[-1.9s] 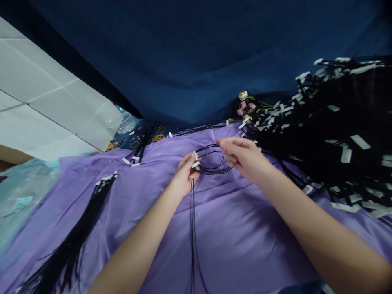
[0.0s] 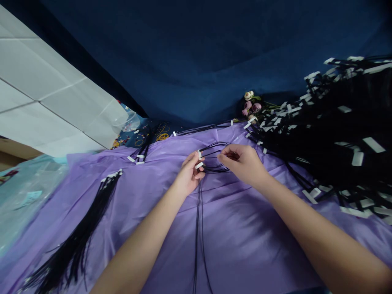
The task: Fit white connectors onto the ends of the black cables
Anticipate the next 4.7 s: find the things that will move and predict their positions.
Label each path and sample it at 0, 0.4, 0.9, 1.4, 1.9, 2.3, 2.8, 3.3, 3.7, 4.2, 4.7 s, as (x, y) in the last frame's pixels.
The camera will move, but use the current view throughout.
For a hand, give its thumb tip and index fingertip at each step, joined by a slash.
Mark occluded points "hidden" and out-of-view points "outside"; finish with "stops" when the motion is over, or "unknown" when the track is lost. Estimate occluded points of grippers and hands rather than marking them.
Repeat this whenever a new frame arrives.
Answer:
black cable bundle with white connectors: (212, 167) (213, 169) (212, 171) (212, 171) (213, 161) (216, 167) (217, 167) (216, 165) (215, 169) (221, 167) (223, 175)
left hand: (201, 152)/(200, 153) (206, 155)/(203, 155) (208, 157)/(207, 157) (209, 158)/(207, 158) (204, 155)/(203, 155) stops
right hand: (219, 156)/(222, 161) (218, 159)/(217, 160) (212, 163)/(211, 166) (213, 164)/(212, 168) (208, 178)/(208, 182) (207, 192)/(208, 195) (207, 190)/(206, 194) (206, 193)/(207, 191) (213, 159)/(215, 161) (248, 125)/(247, 130) (231, 139)/(233, 133)

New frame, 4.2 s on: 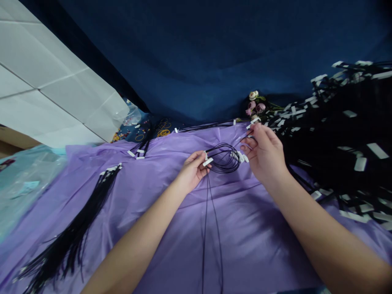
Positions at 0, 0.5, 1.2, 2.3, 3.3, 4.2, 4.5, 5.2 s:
black cable bundle with white connectors: (222, 166) (224, 173) (225, 175) (223, 177) (219, 186) (221, 184) (222, 185) (224, 181)
left hand: (206, 153)/(205, 154) (207, 154)/(205, 155) (202, 151)/(200, 152) (203, 152)/(200, 152) (206, 157)/(205, 158) (204, 155)/(201, 156) (205, 156)/(201, 156) (211, 163)/(211, 163)
right hand: (254, 125)/(251, 130) (235, 137)/(236, 132) (225, 151)/(230, 160) (225, 152)/(227, 157) (215, 163)/(213, 164) (220, 161)/(216, 153) (223, 159)/(219, 156) (224, 155)/(221, 153)

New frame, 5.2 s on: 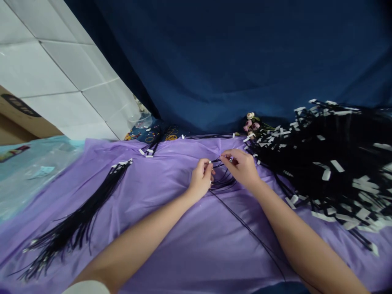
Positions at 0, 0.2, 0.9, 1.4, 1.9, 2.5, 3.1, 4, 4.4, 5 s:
black cable bundle with white connectors: (222, 180) (219, 178) (213, 168) (212, 166) (212, 166) (214, 172) (217, 177) (217, 180) stops
left hand: (212, 164)/(211, 165) (209, 159)/(206, 160) (200, 154)/(200, 157) (200, 154)/(199, 157) (199, 154)/(198, 158) (203, 155)/(202, 158) (207, 156)/(208, 158) (209, 157)/(211, 159) stops
right hand: (223, 158)/(221, 157) (228, 157)/(226, 155) (214, 186)/(210, 192) (216, 179)/(212, 182) (249, 143)/(250, 144) (223, 160)/(221, 158) (219, 162)/(220, 164) (219, 166)/(219, 168) (219, 167)/(218, 170) (219, 168)/(218, 171)

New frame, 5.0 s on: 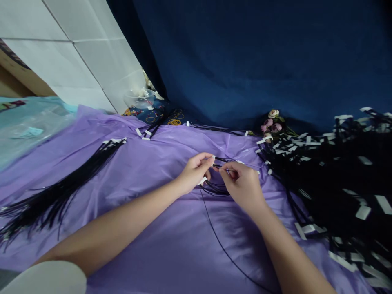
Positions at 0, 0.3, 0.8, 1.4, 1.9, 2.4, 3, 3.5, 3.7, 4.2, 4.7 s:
black cable bundle with white connectors: (216, 186) (215, 185) (211, 171) (212, 168) (214, 169) (215, 174) (216, 181) stops
left hand: (216, 158)/(216, 159) (215, 156)/(214, 157) (203, 143)/(203, 147) (203, 143)/(202, 147) (204, 145)/(203, 147) (207, 148)/(207, 149) (213, 153)/(212, 153) (213, 154)/(213, 153) (213, 155)/(213, 154) (216, 161)/(215, 158) (216, 164)/(214, 159)
right hand: (223, 171)/(221, 174) (221, 170)/(220, 169) (227, 168)/(227, 165) (215, 195)/(196, 198) (246, 152)/(241, 158) (225, 164)/(223, 167) (220, 168)/(218, 172) (221, 168)/(219, 173) (222, 167)/(220, 173) (222, 169)/(222, 173) (220, 167)/(219, 172)

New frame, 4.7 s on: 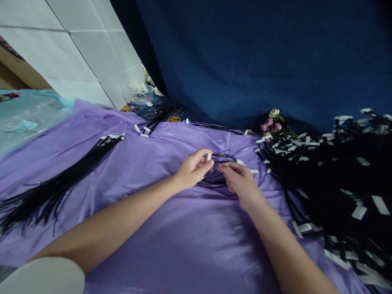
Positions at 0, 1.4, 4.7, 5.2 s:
black cable bundle with white connectors: (216, 178) (214, 177) (344, 166) hidden
left hand: (215, 162)/(213, 157) (212, 158)/(213, 152) (359, 184)/(353, 168) (372, 198)/(368, 159)
right hand: (220, 165)/(218, 170) (219, 160)/(213, 164) unknown

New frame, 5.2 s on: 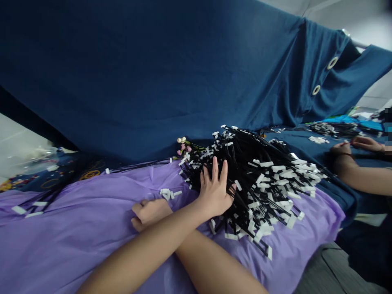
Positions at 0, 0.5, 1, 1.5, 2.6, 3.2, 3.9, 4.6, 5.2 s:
black cable bundle with white connector: hidden hidden hidden hidden outside outside outside (17, 229) (113, 238)
left hand: (234, 185)/(226, 161) (221, 185)/(222, 158) (220, 184)/(221, 160) (173, 184)/(167, 160) outside outside unknown

